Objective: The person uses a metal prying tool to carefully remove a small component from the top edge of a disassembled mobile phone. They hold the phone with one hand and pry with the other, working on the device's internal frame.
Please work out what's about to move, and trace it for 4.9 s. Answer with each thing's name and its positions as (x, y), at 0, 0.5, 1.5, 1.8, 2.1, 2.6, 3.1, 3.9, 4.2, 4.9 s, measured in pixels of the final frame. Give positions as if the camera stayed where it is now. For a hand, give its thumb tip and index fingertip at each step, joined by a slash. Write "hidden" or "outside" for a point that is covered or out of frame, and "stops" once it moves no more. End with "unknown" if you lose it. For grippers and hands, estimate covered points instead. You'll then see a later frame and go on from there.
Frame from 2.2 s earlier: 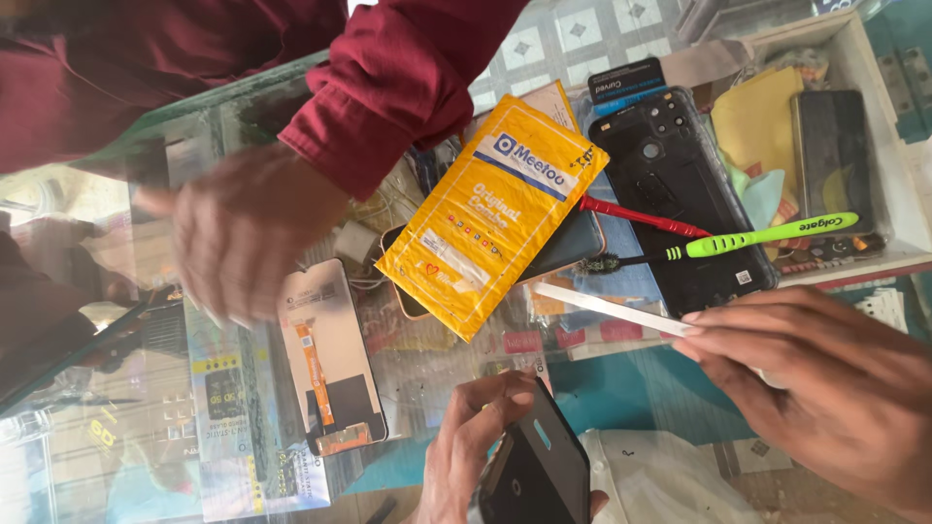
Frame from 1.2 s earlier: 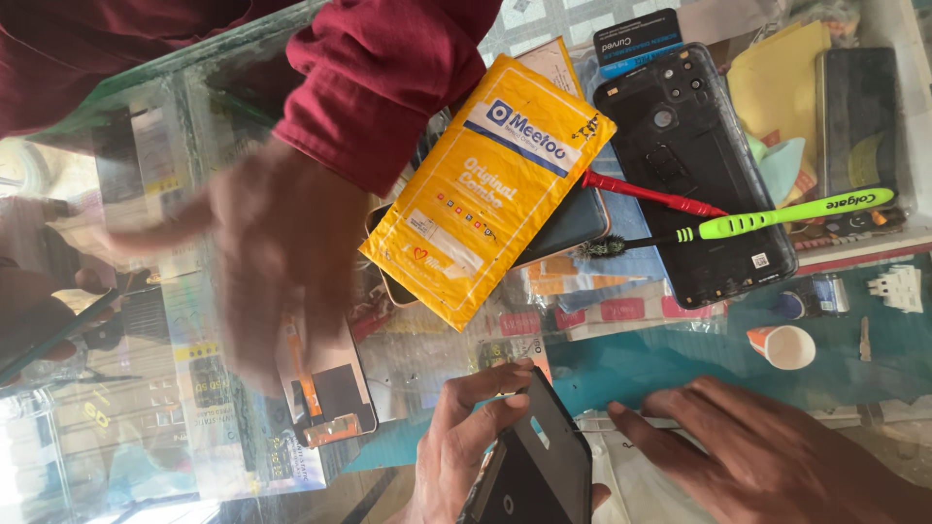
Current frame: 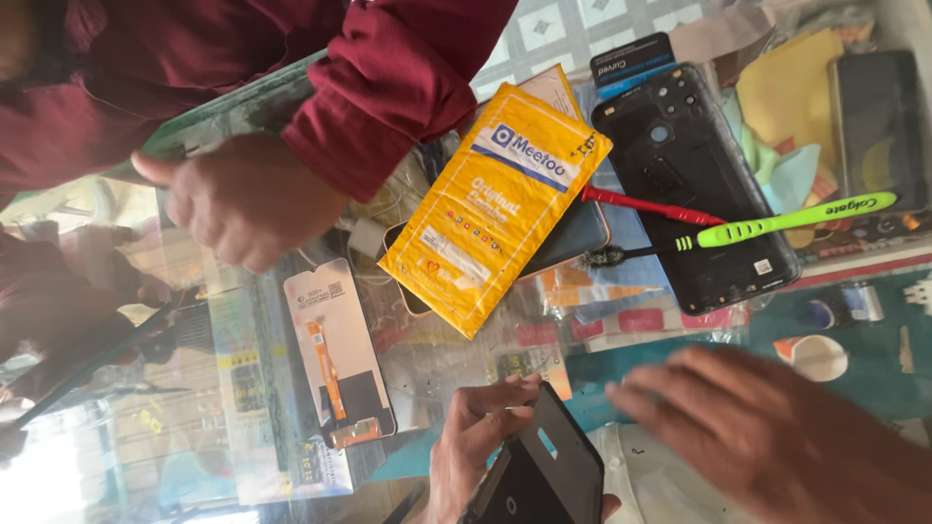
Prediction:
metal tweezers prying tool: (657, 393) (671, 350) (676, 352) (709, 392) (683, 359) (718, 405) (655, 317) (658, 327) (666, 330) (695, 392)
left hand: (568, 473)/(526, 428) (538, 456)/(529, 429) (556, 461)/(526, 423) (534, 447)/(520, 417) (596, 488)/(512, 424) (601, 492)/(512, 411) (528, 441)/(516, 425) (524, 446)/(510, 420) (524, 443)/(512, 416) (579, 479)/(498, 421)
right hand: (679, 482)/(623, 384) (639, 409)/(584, 372) (652, 436)/(594, 379) (657, 494)/(595, 405) (654, 440)/(601, 390) (698, 518)/(631, 449) (625, 401)/(586, 368) (616, 406)/(573, 364) (616, 416)/(574, 371) (678, 506)/(661, 467)

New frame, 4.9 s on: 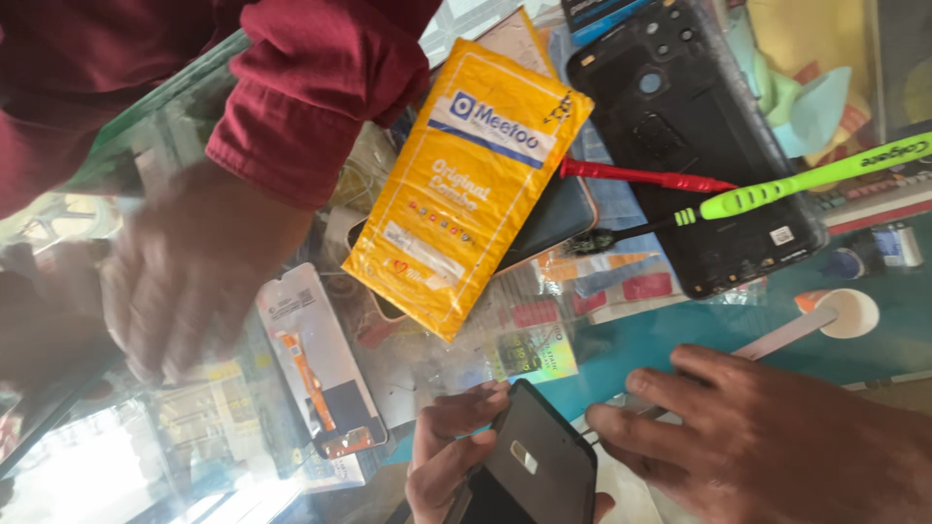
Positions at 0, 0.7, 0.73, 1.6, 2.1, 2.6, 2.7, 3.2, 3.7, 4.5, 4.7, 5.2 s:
black disassembled phone frame: (527, 466) (524, 459) (524, 458) (527, 455) (529, 461) (529, 464) (526, 464) (528, 464) (528, 459) (511, 476) (532, 467) (563, 461)
metal tweezers prying tool: (706, 376) (727, 365) (731, 356) (716, 376) (726, 383) (722, 381) (703, 364) (706, 363) (690, 357) (686, 324) (677, 354) (648, 367)
left hand: (579, 484)/(485, 434) (606, 484)/(481, 432) (605, 482)/(480, 429) (604, 480)/(491, 401) (522, 436)/(507, 405) (508, 436)/(502, 413) (509, 434)/(503, 412) (510, 443)/(506, 421) (506, 441)/(502, 413) (484, 465)/(482, 431) (593, 493)/(514, 420) (533, 438)/(525, 418)
right hand: (690, 500)/(671, 457) (665, 450)/(618, 415) (668, 449)/(619, 413) (674, 492)/(612, 426) (646, 485)/(632, 431) (647, 482)/(629, 424) (657, 482)/(642, 435) (647, 473)/(618, 424) (629, 462)/(586, 393) (688, 384)/(631, 346) (716, 419)/(610, 370) (667, 450)/(590, 376)

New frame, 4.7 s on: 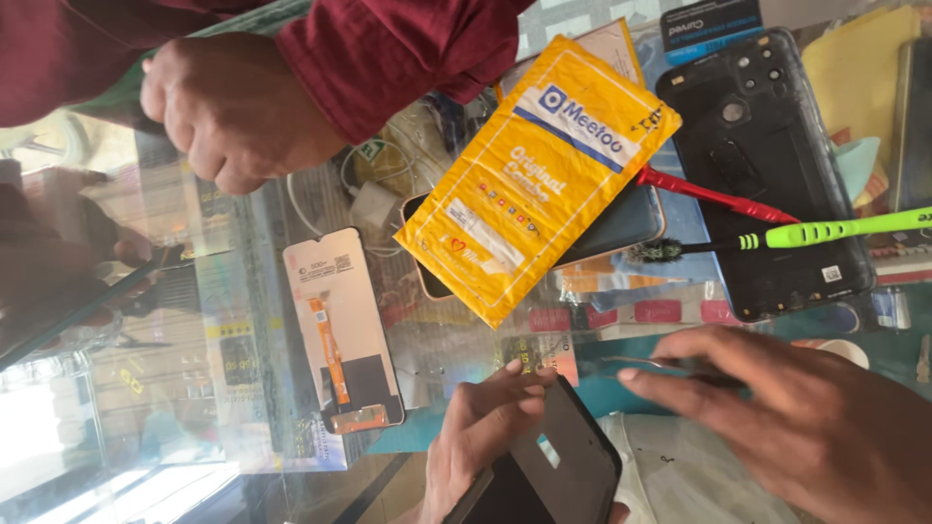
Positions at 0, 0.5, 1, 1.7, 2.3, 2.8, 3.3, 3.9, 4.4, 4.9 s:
black disassembled phone frame: (546, 464) (571, 463) (565, 466) (550, 471) (543, 469) (538, 473) (544, 469) (550, 470) (541, 469) (532, 466)
metal tweezers prying tool: (699, 371) (674, 379) (655, 384) (734, 405) (756, 429) (750, 436) (734, 406) (718, 391) (716, 386) (716, 383)
left hand: (605, 496)/(533, 416) (542, 438)/(537, 417) (537, 421)/(541, 411) (523, 431)/(517, 416) (521, 421)/(525, 402) (502, 432)/(494, 423) (510, 428)/(511, 418) (524, 444)/(513, 431) (509, 436)/(504, 424) (498, 441)/(494, 438)
right hand: (725, 438)/(635, 378) (682, 462)/(619, 380) (680, 444)/(618, 383) (678, 479)/(628, 399) (668, 491)/(639, 434) (686, 503)/(657, 455) (661, 477)/(640, 431) (677, 469)/(645, 412) (667, 456)/(628, 406) (677, 468)/(647, 426)

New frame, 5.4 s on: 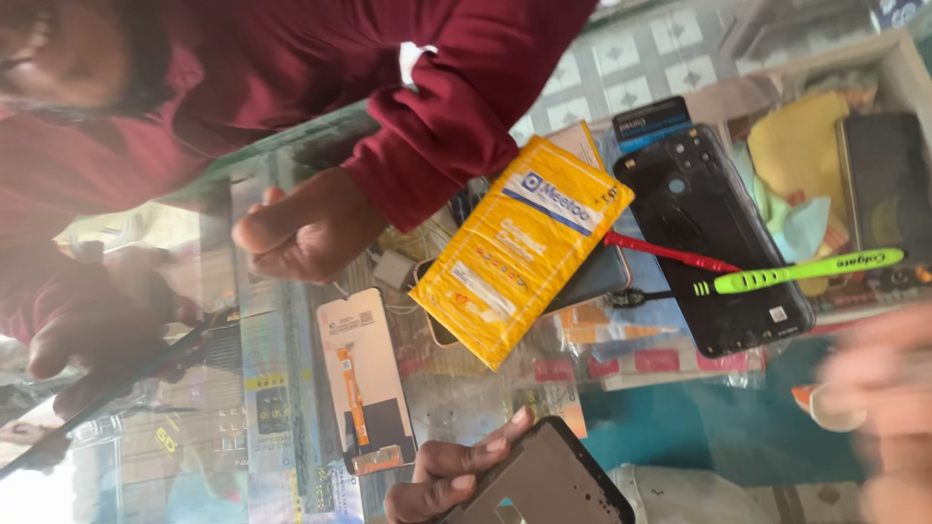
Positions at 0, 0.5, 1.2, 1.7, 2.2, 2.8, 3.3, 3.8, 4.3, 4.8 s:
black disassembled phone frame: (539, 486) (547, 484) (562, 486) (559, 490) (559, 493) (561, 511) (546, 510) (549, 496) (538, 503) (554, 497)
metal tweezers prying tool: hidden hidden (734, 450) (733, 461) (735, 460) (733, 452) (710, 430) (695, 416) (683, 407) (721, 455)
left hand: (460, 502)/(461, 481) (570, 476)/(521, 426) (611, 520)/(542, 430) (614, 518)/(543, 431) outside/(540, 435) (545, 481)/(533, 454) (519, 467)/(511, 460) outside/(517, 449) (508, 466)/(509, 451) (611, 521)/(524, 447)
right hand: (769, 400)/(748, 354) (712, 439)/(661, 389) outside/(651, 474) outside/(648, 488) outside/(644, 487) outside/(660, 488) (657, 517)/(638, 461) (630, 464)/(605, 426) (635, 468)/(590, 416) outside/(604, 456)

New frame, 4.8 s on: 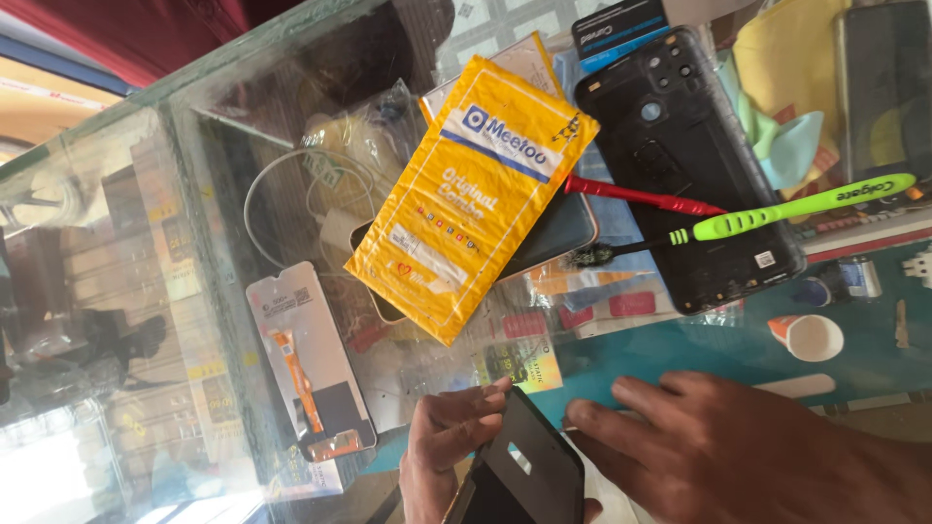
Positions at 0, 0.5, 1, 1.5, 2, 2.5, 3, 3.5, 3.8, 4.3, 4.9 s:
black disassembled phone frame: (521, 467) (525, 469) (520, 470) (498, 459) (514, 460) (509, 460) (463, 465) (490, 494) (503, 485) (566, 442) (568, 443)
metal tweezers prying tool: (696, 406) (695, 408) (679, 376) (674, 319) (685, 396) (678, 392) (679, 350) (614, 343) stops
green and black Colgate toothbrush: (738, 221) (738, 221) (738, 221) (738, 221) (738, 221) (738, 221) (738, 221) (792, 300) (684, 418) (718, 369) (676, 388)
left hand: (582, 484)/(487, 420) (547, 461)/(490, 420) (588, 484)/(475, 422) (576, 484)/(480, 398) (507, 434)/(493, 409) (573, 481)/(466, 412) outside/(408, 448) outside/(404, 514) (502, 500)/(431, 474) (579, 457)/(563, 359) (584, 448)/(547, 362)
right hand: (632, 490)/(575, 415) (627, 490)/(596, 425) (636, 453)/(593, 407) (681, 372)/(623, 326) (643, 476)/(606, 436) (639, 484)/(602, 438) (649, 416)/(609, 382) (683, 327)/(686, 289) (620, 442)/(604, 378) (629, 381)/(623, 357) (596, 409)/(602, 380)

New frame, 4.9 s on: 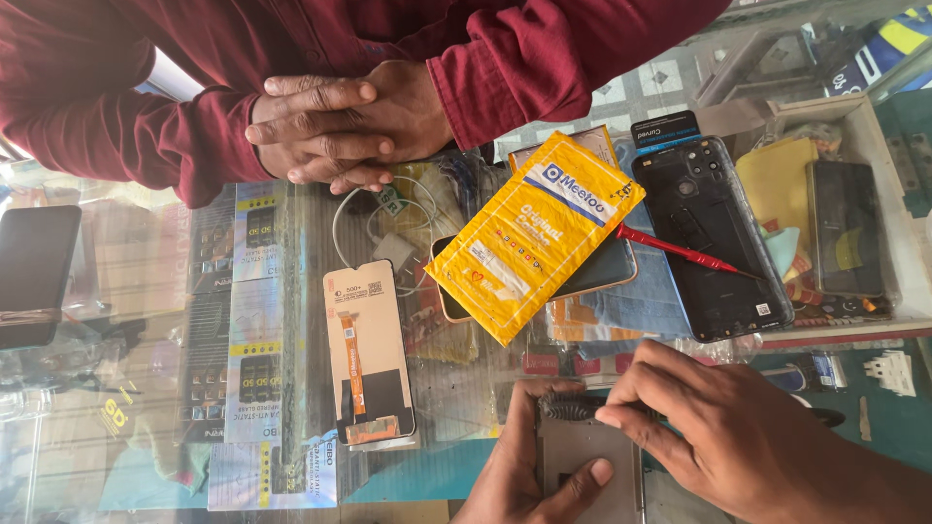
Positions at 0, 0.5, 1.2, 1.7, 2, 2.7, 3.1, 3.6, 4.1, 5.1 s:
black disassembled phone frame: (590, 460) (584, 463) (588, 461) (594, 466) (596, 466) (591, 471) (586, 470) (582, 463) (570, 451) (572, 424)
green and black Colgate toothbrush: (692, 412) (685, 412) (765, 385) (703, 395) (735, 399) (703, 394) (736, 397) (845, 390) (788, 317) (765, 308)
left hand: (605, 465)/(576, 387) (599, 466)/(568, 393) (601, 467)/(562, 382) (591, 473)/(550, 393) (593, 476)/(554, 397) (594, 481)/(549, 404) (592, 477)/(547, 407) (592, 478)/(541, 406) (582, 465)/(528, 390) (456, 375)/(466, 338)
right hand: (621, 427)/(628, 402) (620, 435)/(627, 410) (700, 387)/(702, 330) (634, 433)/(625, 403) (651, 429)/(648, 402) (637, 448)/(623, 413) (653, 447)/(652, 422) (696, 474)/(702, 460) (715, 346)/(681, 312) (635, 461)/(632, 450)

